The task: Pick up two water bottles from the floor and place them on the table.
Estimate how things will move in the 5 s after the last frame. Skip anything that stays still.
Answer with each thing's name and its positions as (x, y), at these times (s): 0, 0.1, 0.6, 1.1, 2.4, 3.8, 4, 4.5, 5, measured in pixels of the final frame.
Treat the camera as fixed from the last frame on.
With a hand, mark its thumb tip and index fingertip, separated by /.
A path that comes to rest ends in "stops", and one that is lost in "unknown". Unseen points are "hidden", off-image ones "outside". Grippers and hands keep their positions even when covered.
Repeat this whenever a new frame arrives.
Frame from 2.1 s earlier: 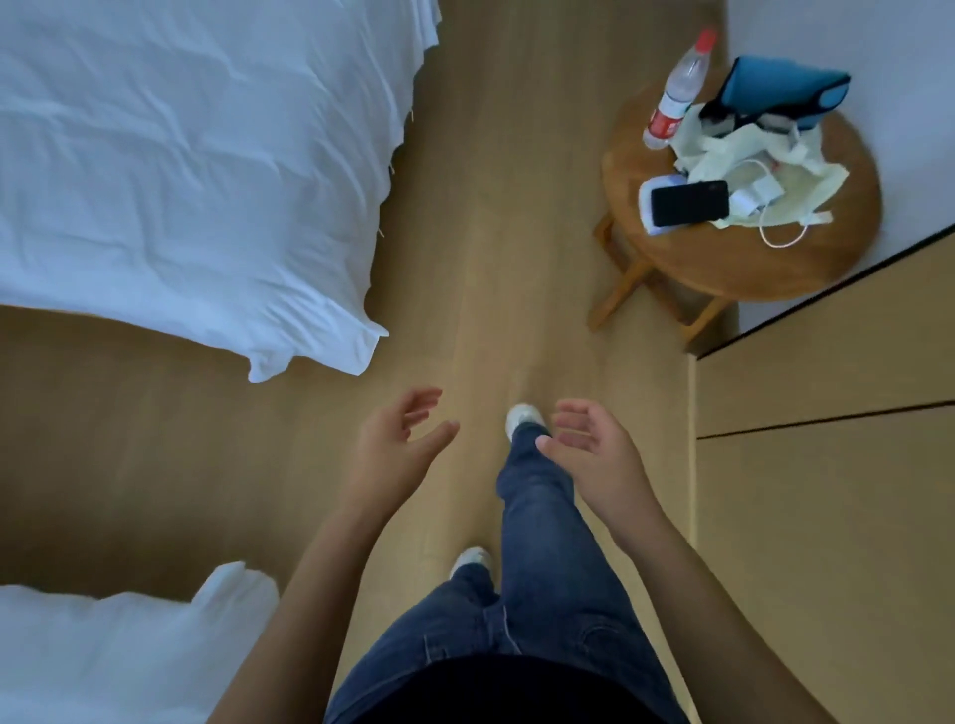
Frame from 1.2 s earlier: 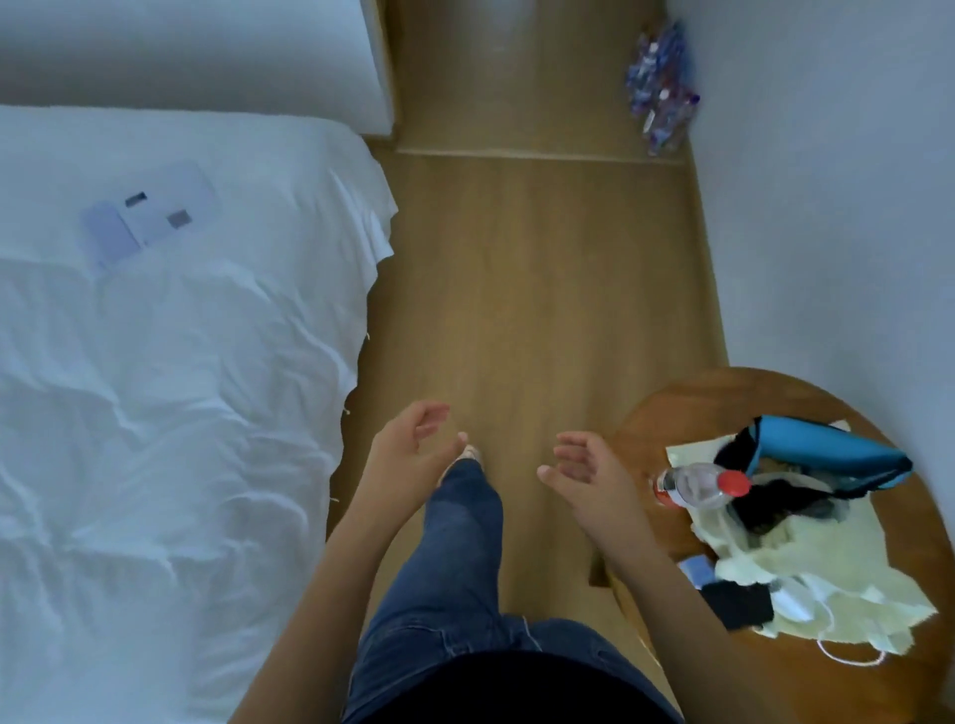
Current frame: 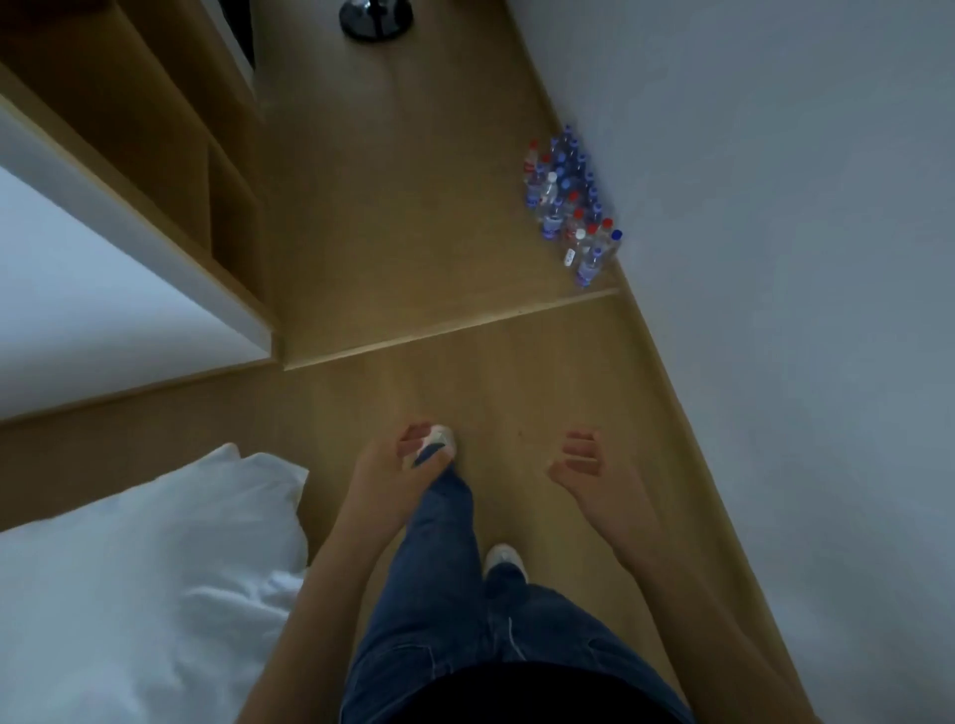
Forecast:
clear bottle with white cap: (549, 191) (549, 191) (549, 191) (549, 191) (549, 191) (550, 192) (550, 189) (562, 117) outside
purple-tinted bottle with purple cap: (554, 218) (554, 218) (554, 218) (554, 218) (554, 218) (555, 218) (553, 213) (562, 139) (547, 38)
left hand: (448, 446)/(438, 419) (444, 381)/(437, 358) (387, 157)/(381, 136) (419, 51)/(419, 32) (529, 28)/(537, 32) (553, 199)/(557, 186) (549, 195)/(560, 183) (557, 126)/(579, 112) (558, 8)/outside
right hand: (544, 458)/(561, 428) (530, 396)/(550, 373) (457, 190)/(476, 183) (477, 69)/(495, 68) (544, 46)/(560, 58) (544, 210)/(563, 213) (543, 204)/(560, 207) (552, 123)/(573, 133) (537, 11)/(561, 23)

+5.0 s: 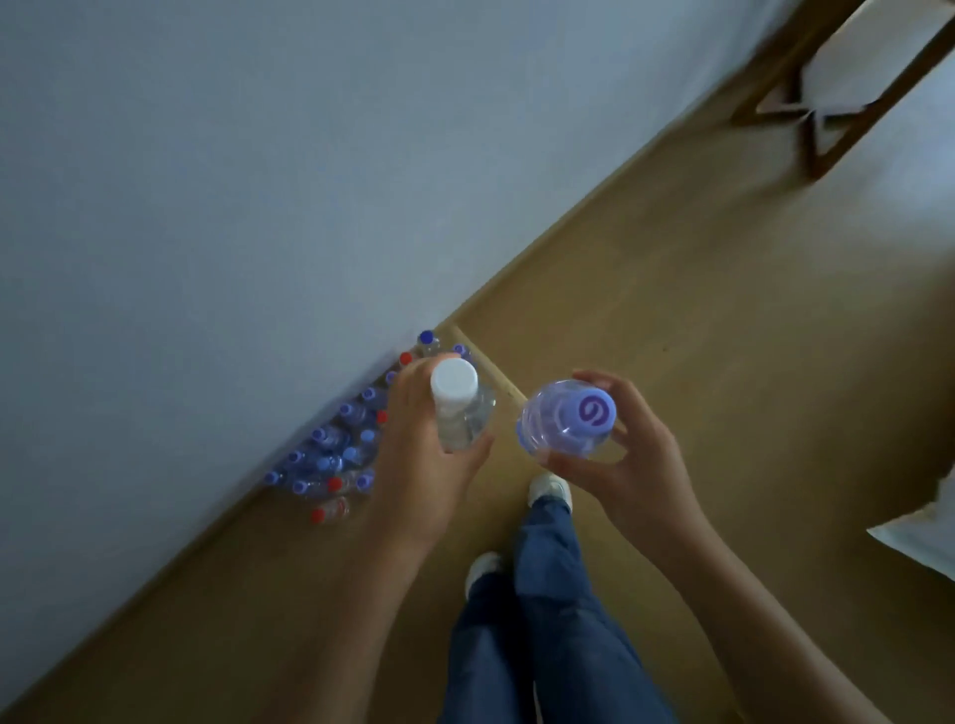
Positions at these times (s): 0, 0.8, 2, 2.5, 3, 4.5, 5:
clear bottle with white cap: (463, 406) outside outside outside outside outside outside
purple-tinted bottle with purple cap: (566, 418) outside outside outside outside outside outside
left hand: (501, 427)/(469, 364) outside outside outside outside outside outside
right hand: (539, 462)/(566, 390) outside outside outside outside outside outside

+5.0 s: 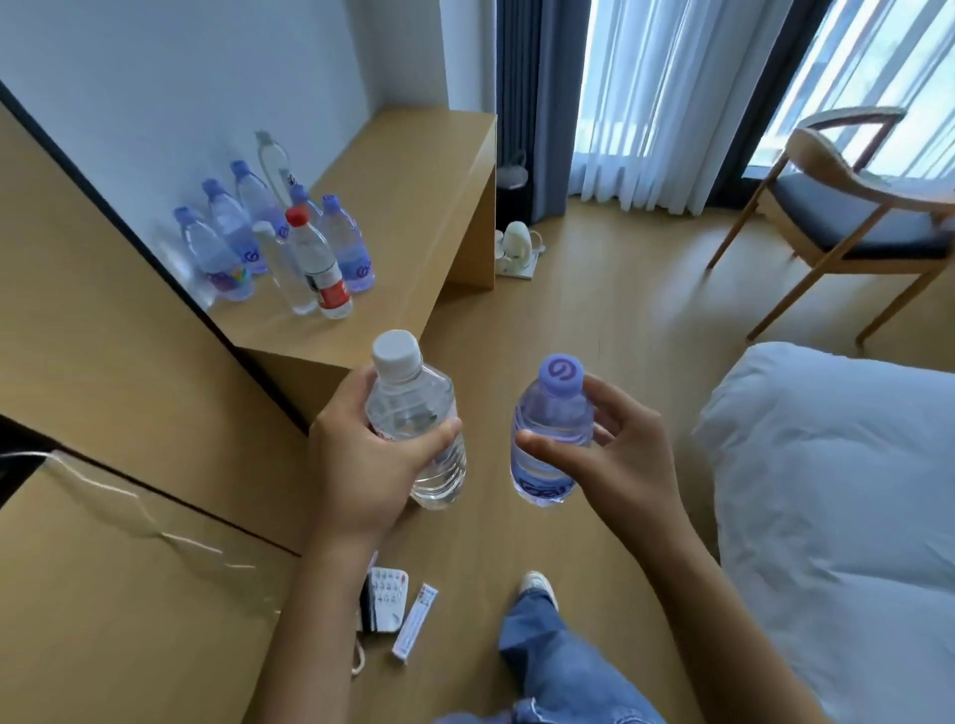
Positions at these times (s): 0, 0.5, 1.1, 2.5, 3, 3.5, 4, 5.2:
clear bottle with white cap: (416, 422) (420, 202) (337, 127) (289, 167) (301, 103) hidden hidden hidden
purple-tinted bottle with purple cap: (551, 430) (503, 207) (396, 119) (318, 161) (327, 97) hidden hidden hidden
left hand: (458, 422)/(416, 377) (448, 192)/(414, 163) (358, 118)/(325, 104) (299, 162)/(261, 165) (279, 113)/(242, 95) (416, 268)/(392, 279) (544, 548)/(570, 633) unknown
right hand: (517, 439)/(545, 380) (483, 196)/(496, 167) (381, 114)/(385, 94) (320, 165)/(294, 153) (285, 111)/(257, 76) (392, 264)/(329, 259) (461, 547)/(379, 601) unknown

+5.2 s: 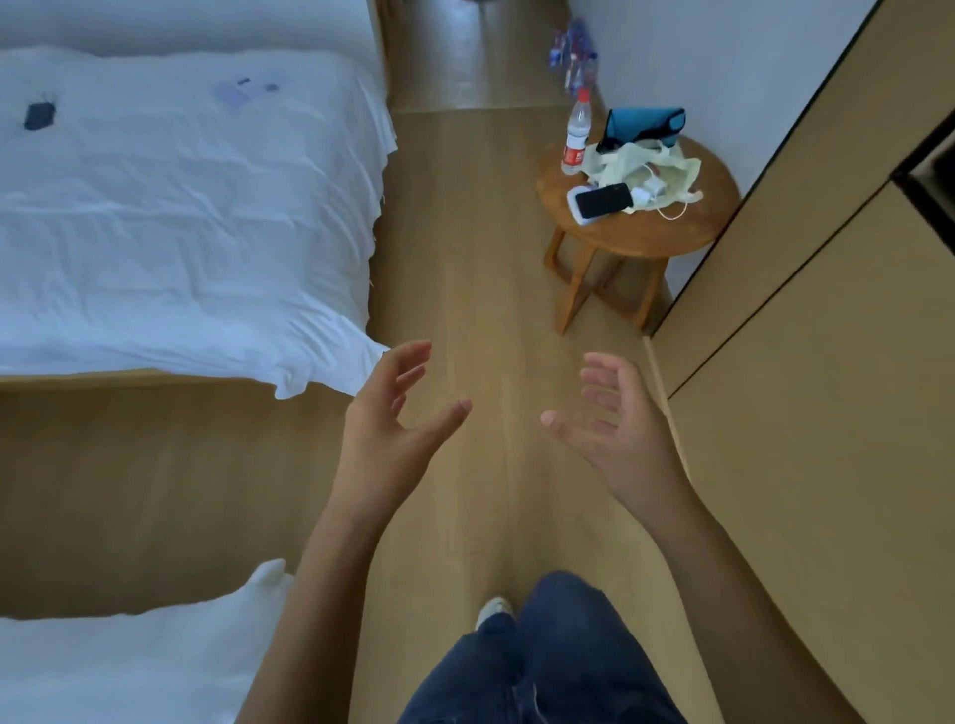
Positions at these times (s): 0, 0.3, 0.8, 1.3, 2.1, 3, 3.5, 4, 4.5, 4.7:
left hand: (468, 404)/(437, 348) (420, 263)/(396, 227) (407, 64)/(391, 38) outside outside outside outside outside outside outside
right hand: (540, 412)/(579, 354) (487, 256)/(513, 221) (449, 73)/(470, 53) outside outside outside outside outside outside outside

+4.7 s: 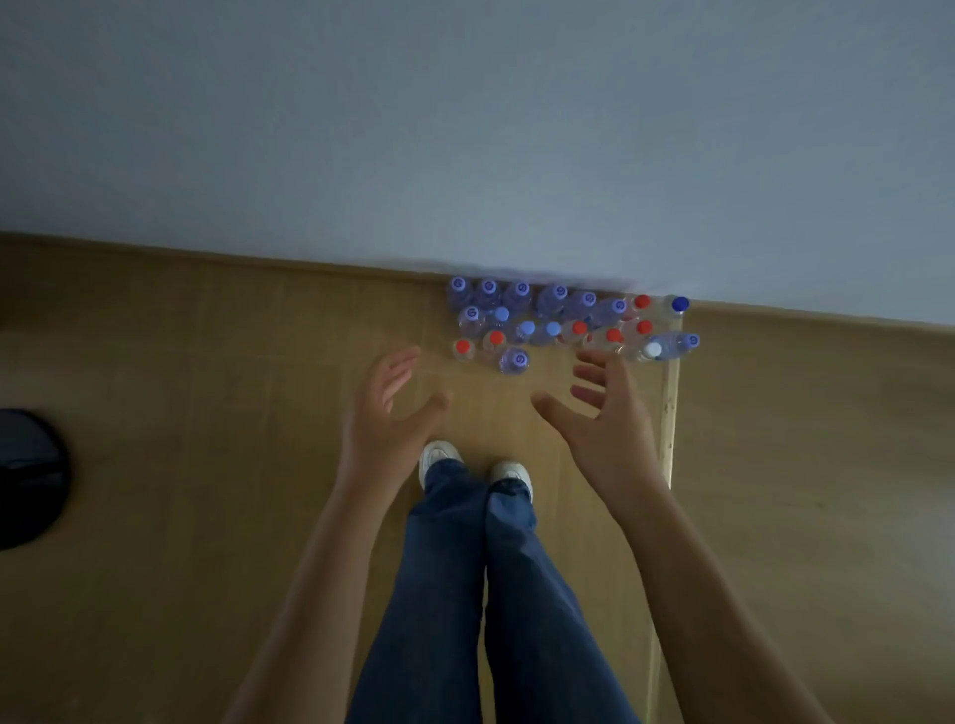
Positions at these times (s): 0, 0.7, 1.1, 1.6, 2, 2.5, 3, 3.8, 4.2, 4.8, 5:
clear bottle with red cap and red label: (464, 349) (464, 349) (461, 347) (477, 364) (560, 367) outside hidden hidden hidden hidden hidden
purple-tinted bottle with blue label: (513, 361) (513, 361) (516, 361) (539, 383) (634, 435) outside hidden hidden hidden hidden hidden
left hand: (453, 390)/(425, 348) (471, 370)/(456, 343) (479, 353)/(461, 336) (499, 374)/(485, 348) (588, 401)/(588, 356) outside unknown
right hand: (533, 388)/(575, 347) (507, 374)/(533, 353) (500, 369)/(524, 353) (521, 390)/(549, 369) (602, 444)/(651, 417) outside unknown

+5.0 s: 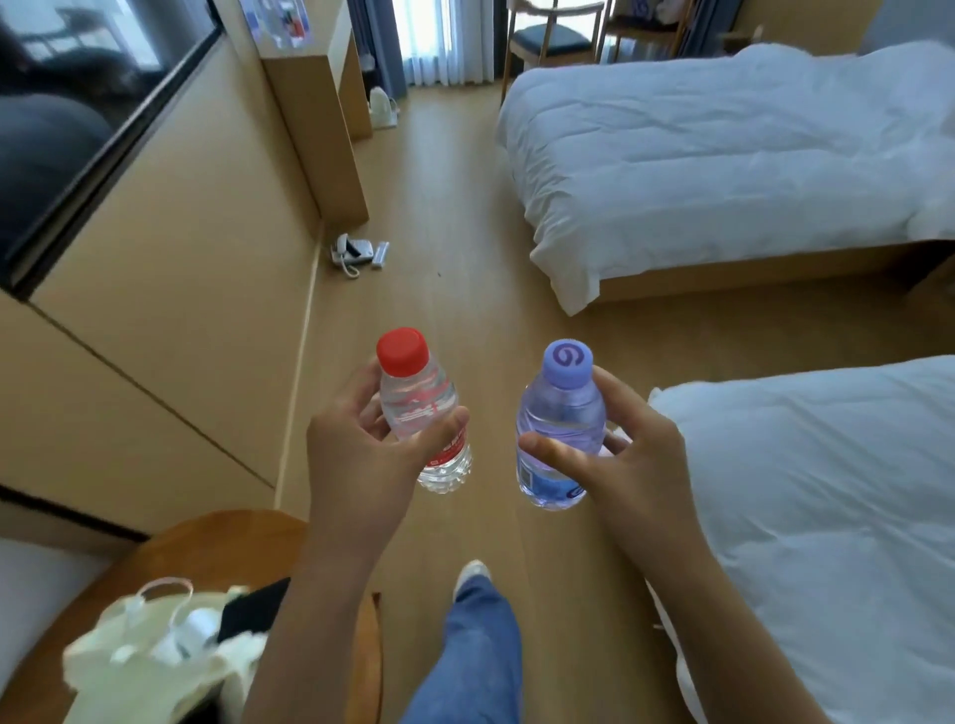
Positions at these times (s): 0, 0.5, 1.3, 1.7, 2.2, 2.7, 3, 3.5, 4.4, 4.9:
clear bottle with red cap and red label: (424, 411) (405, 153) (405, 17) outside outside outside outside outside outside outside
purple-tinted bottle with blue label: (561, 425) (481, 151) (453, 20) outside outside outside outside outside outside outside
left hand: (466, 420)/(430, 362) (428, 159)/(409, 131) (420, 23)/(407, 0) outside outside outside outside outside outside outside
right hand: (528, 438)/(558, 369) (462, 149)/(480, 130) (440, 19)/(450, 12) outside outside outside outside outside outside outside

